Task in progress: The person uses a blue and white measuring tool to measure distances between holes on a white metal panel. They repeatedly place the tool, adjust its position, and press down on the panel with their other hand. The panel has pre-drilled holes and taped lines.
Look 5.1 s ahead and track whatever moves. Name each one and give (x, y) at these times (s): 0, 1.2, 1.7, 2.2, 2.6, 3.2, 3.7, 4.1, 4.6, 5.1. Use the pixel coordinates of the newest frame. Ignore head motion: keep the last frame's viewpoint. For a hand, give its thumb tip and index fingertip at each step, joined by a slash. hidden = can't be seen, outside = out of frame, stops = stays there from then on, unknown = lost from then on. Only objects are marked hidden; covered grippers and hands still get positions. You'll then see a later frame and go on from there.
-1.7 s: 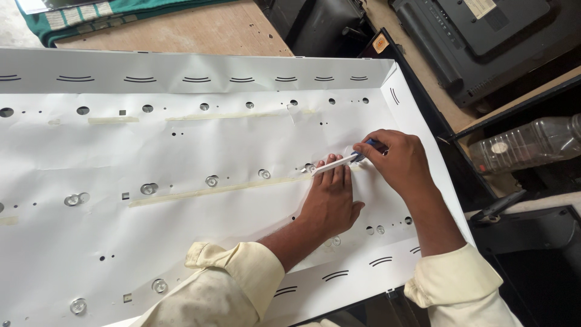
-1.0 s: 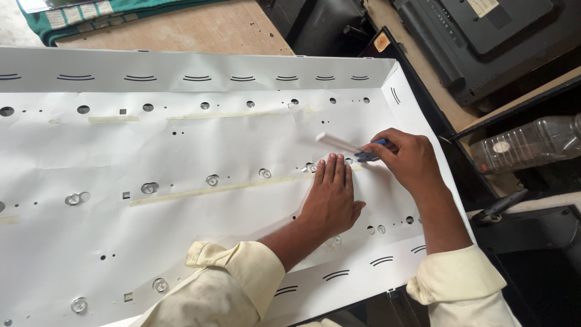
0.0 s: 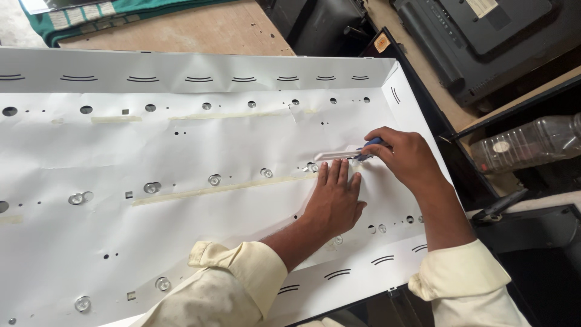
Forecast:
blue and white compass-style measuring tool: (349, 153) (335, 159) (355, 153) (358, 142) (353, 151) (347, 156) (343, 149) (342, 150) (342, 155) (348, 153)
right hand: (364, 149)/(367, 140) (355, 150)/(349, 150) (370, 157)/(364, 146) (373, 156)/(368, 144) (368, 155)/(363, 145) (367, 157)/(360, 147) (360, 152)/(357, 143) (360, 152)/(355, 144) (365, 154)/(355, 147) (365, 153)/(359, 144)

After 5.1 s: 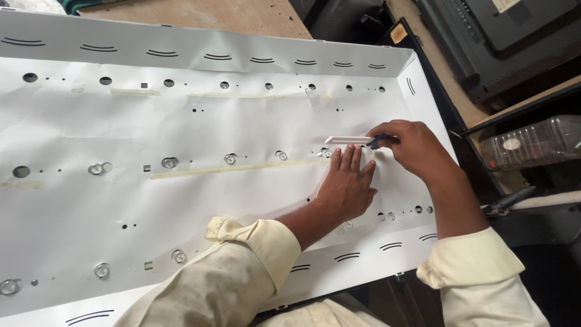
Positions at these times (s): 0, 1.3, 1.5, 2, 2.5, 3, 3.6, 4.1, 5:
blue and white compass-style measuring tool: (361, 141) (369, 131) (376, 129) (374, 131) (383, 129) (380, 129) (403, 138) (488, 219) (509, 256)
left hand: (373, 192)/(370, 160) (372, 191)/(369, 159) (372, 190)/(369, 158) (372, 191)/(368, 158) (373, 191)/(367, 159) (372, 191)/(367, 159) (373, 191)/(366, 154) (370, 190)/(375, 159) (481, 244)/(472, 229)
right hand: (379, 142)/(372, 132) (380, 143)/(384, 132) (378, 139)/(388, 131) (375, 140)/(384, 133) (366, 134)/(384, 132) (366, 124)/(388, 127) (406, 124)/(425, 142) (512, 211)/(510, 234) (540, 246)/(526, 264)

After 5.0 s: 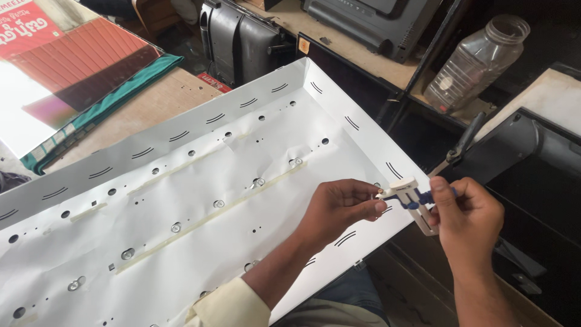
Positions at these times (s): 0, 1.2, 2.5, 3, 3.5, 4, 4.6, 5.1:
blue and white compass-style measuring tool: (416, 203) (505, 233) (433, 189) (403, 130) (341, 120) (326, 126) (322, 127) (319, 129)
left hand: (379, 205)/(379, 194) (337, 162)/(331, 133) (341, 170)/(334, 147) (346, 184)/(331, 155) (345, 176)/(330, 147) (335, 169)/(330, 148) stops
right hand: (436, 181)/(439, 202) (511, 192)/(496, 208) (425, 151)/(423, 159) (408, 126)/(415, 98) (343, 122)/(339, 108) (328, 126)/(322, 116) (325, 127)/(319, 117) (327, 129)/(321, 122)

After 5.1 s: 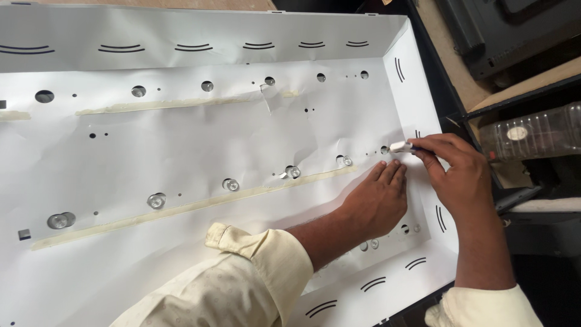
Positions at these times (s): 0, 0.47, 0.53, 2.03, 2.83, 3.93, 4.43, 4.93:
blue and white compass-style measuring tool: (408, 147) (411, 146) (411, 146) (422, 151) (403, 145) (410, 164) (396, 143) (416, 160)
left hand: (396, 199)/(399, 173) (396, 199)/(397, 173) (396, 199)/(397, 174) (397, 206)/(376, 178) (401, 205)/(384, 154) stops
right hand: (419, 153)/(414, 140) (412, 149)/(417, 133) (411, 148)/(420, 135) (434, 144)/(445, 140) (416, 139)/(424, 135) (418, 147)/(415, 122) (415, 146)/(422, 134) (429, 148)/(426, 138)

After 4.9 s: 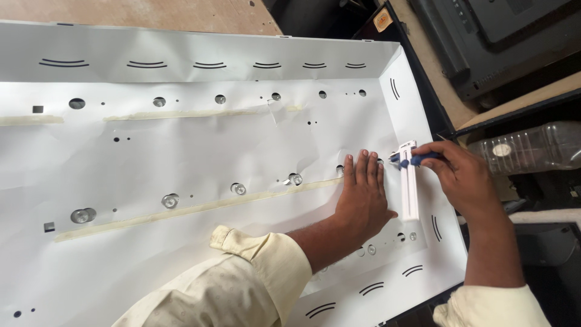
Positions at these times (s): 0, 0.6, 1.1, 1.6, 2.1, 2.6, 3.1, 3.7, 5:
blue and white compass-style measuring tool: (409, 174) (408, 182) (400, 174) (381, 157) (409, 183) (418, 161) (408, 162) (409, 173) (399, 176)
left hand: (395, 213)/(379, 164) (396, 213)/(379, 165) (392, 216)/(380, 166) (396, 218)/(379, 165) (396, 217)/(380, 166) (396, 217)/(390, 170) (396, 217)/(392, 172) stops
right hand: (421, 162)/(419, 153) (421, 177)/(415, 169) (412, 167)/(412, 151) (399, 156)/(403, 142) (419, 179)/(414, 169) (419, 162)/(423, 145) (410, 164)/(408, 146) (409, 162)/(414, 142) (414, 159)/(410, 152)

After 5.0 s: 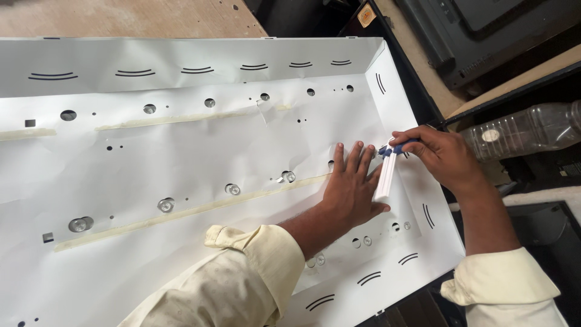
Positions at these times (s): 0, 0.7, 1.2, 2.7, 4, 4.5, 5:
blue and white compass-style measuring tool: (389, 163) (386, 167) (374, 143) (396, 147) (386, 157) (373, 139) (373, 145)
right hand: (402, 146)/(397, 139) (400, 160)/(398, 147) (391, 148)/(399, 135) (400, 150)/(401, 138) (397, 145)/(406, 144) (385, 138)/(397, 135) (387, 141)/(395, 137)

